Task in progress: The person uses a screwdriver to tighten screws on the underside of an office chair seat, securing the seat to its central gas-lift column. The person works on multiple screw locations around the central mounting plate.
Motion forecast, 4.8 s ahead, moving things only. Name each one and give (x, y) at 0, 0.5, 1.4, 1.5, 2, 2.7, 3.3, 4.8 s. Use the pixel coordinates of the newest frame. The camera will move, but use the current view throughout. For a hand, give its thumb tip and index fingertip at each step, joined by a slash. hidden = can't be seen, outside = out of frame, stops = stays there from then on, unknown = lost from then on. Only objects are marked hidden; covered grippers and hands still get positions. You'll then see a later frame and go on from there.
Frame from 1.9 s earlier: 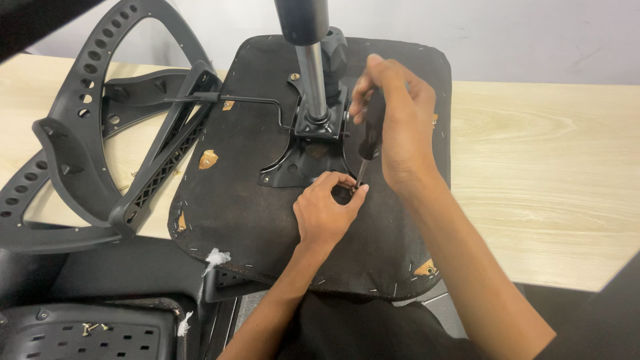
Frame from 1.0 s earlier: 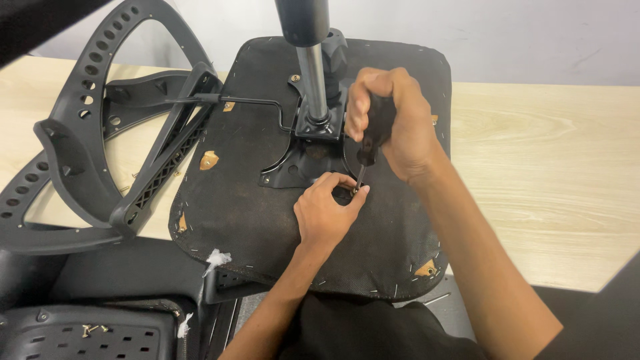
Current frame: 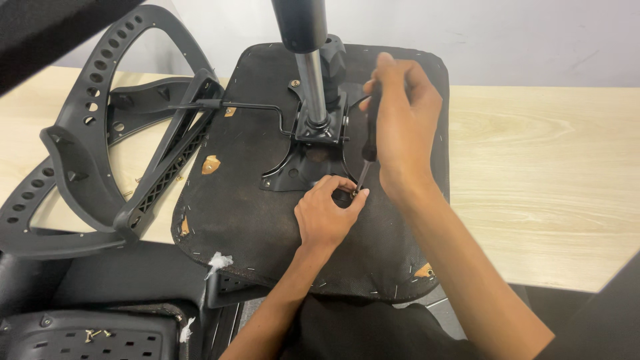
large black-handled screwdriver: (372, 140) (372, 148) (387, 148) (391, 150) (388, 144) (384, 151) (369, 158) (388, 142)
right hand: (388, 61)/(375, 86) (367, 69)/(370, 119) (397, 71)/(397, 116) (408, 72)/(405, 122) (427, 75)/(397, 105) (387, 81)/(387, 117) (347, 105)/(367, 137) (407, 63)/(396, 98)

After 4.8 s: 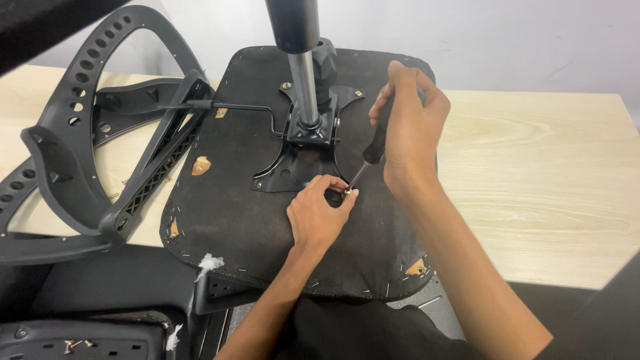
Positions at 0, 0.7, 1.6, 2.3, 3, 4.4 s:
large black-handled screwdriver: (379, 140) (370, 151) (374, 147) (379, 142) (366, 143) (380, 143)
right hand: (397, 64)/(387, 98) (358, 96)/(374, 135) (377, 84)/(381, 129) (395, 72)/(385, 112) (361, 81)/(368, 118) (388, 79)/(388, 109)

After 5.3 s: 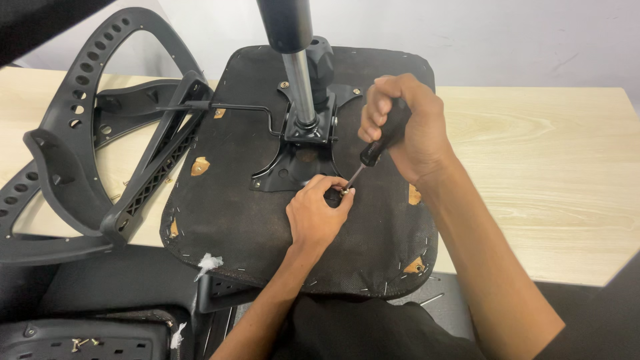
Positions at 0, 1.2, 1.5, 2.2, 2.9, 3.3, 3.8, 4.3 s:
large black-handled screwdriver: (381, 141) (384, 148) (382, 152) (377, 166) (389, 160) (402, 158) (404, 160) (409, 162)
brass screw: (345, 191) (343, 192) (343, 193) (342, 194) (344, 192) (345, 191) (343, 191) (336, 177)
left hand: (351, 191)/(344, 188) (354, 192)/(343, 187) (355, 193)/(343, 187) (360, 195)/(342, 191) (358, 194)/(343, 191) (356, 194)/(342, 189) (350, 191)/(338, 190) (343, 177)/(325, 181)
right hand: (384, 74)/(391, 106) (419, 75)/(397, 100) (400, 89)/(399, 122) (376, 110)/(393, 154) (408, 91)/(415, 141) (426, 90)/(430, 139) (434, 90)/(438, 139) (439, 93)/(441, 141)

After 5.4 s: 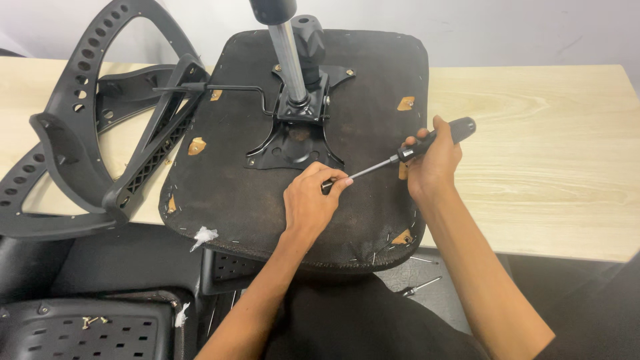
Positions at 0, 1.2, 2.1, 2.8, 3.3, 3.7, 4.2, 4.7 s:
large black-handled screwdriver: (410, 152) (399, 156) (391, 159) (399, 180) (290, 212) (195, 206) (171, 198) (160, 193)
black chair seat with gas-lift column: (300, 139) (306, 140) (299, 141) (290, 130) stops
brass screw: (330, 183) (322, 180) (308, 188) (228, 178) (172, 171) (175, 169) (156, 165) (155, 167)
brass washer: hidden (327, 179) hidden hidden (175, 171) (177, 167) (158, 163) (156, 162)
left hand: (351, 180)/(344, 178) (322, 185)/(321, 178) (319, 185)/(315, 179) (269, 174)/(276, 171) (163, 172)/(171, 167) (164, 166)/(172, 163) (145, 161)/(153, 160) (140, 157)/(148, 158)
right hand: (438, 118)/(435, 127) (428, 126)/(437, 131) (423, 130)/(427, 141) (441, 161)/(455, 157) (287, 154)/(296, 163) (161, 178)/(168, 179) (131, 169)/(154, 163) (128, 161)/(139, 162)

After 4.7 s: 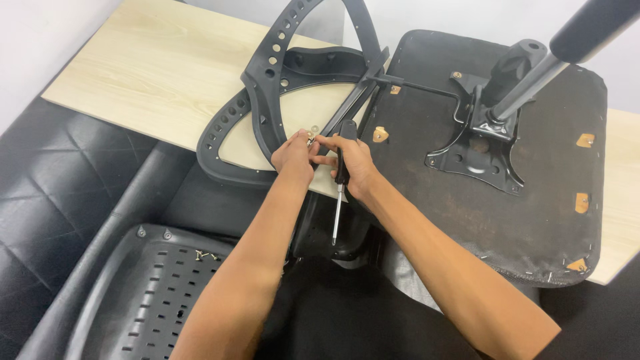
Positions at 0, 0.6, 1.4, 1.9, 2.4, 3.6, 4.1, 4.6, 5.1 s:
large black-handled screwdriver: (342, 175) (401, 186) (495, 248) (500, 247) (502, 242) (519, 285) (496, 301) (548, 309) (515, 337)
black chair seat with gas-lift column: (483, 150) (483, 150) (483, 150) (503, 151) (498, 151) (497, 156) (506, 163) (515, 173) (520, 176)
left hand: (303, 130)/(304, 131) (318, 125)/(316, 120) (445, 184)/(451, 155) (437, 183)/(443, 170) (445, 181)/(440, 176) (398, 183)/(364, 190) (401, 201)/(390, 208) (433, 239)/(416, 245) (418, 188)/(401, 193)
right hand: (326, 138)/(328, 139) (406, 149)/(423, 142) (495, 211)/(532, 185) (486, 208)/(522, 172) (483, 210)/(516, 169) (518, 238)/(550, 234) (516, 249)/(549, 277) (560, 259)/(582, 269) (527, 276)/(540, 283)

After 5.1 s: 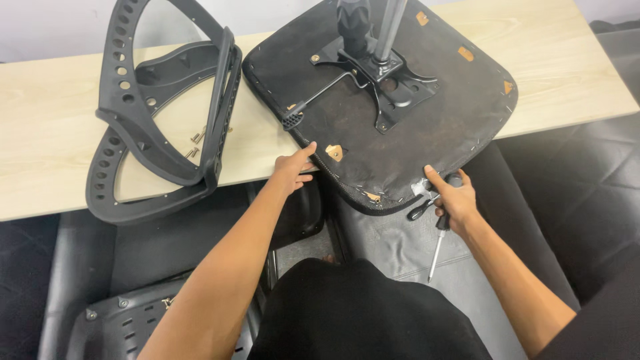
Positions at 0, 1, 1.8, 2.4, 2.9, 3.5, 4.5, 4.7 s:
large black-handled screwdriver: (443, 222) (469, 204) (465, 225) (471, 218) (508, 184) (462, 175) (454, 135) (425, 131)
left hand: (316, 143)/(308, 157) (351, 151)/(343, 170) (291, 111)/(286, 131) (303, 123)/(294, 144) (326, 157)/(320, 172) (291, 150)/(267, 156) (364, 169)/(359, 160) (364, 172)/(362, 162)
right hand: (427, 170)/(441, 171) (457, 156)/(463, 146) (440, 177)/(446, 179) (461, 170)/(467, 171) (498, 140)/(504, 147) (485, 134)/(487, 142) (511, 67)/(494, 79) (485, 70)/(472, 85)

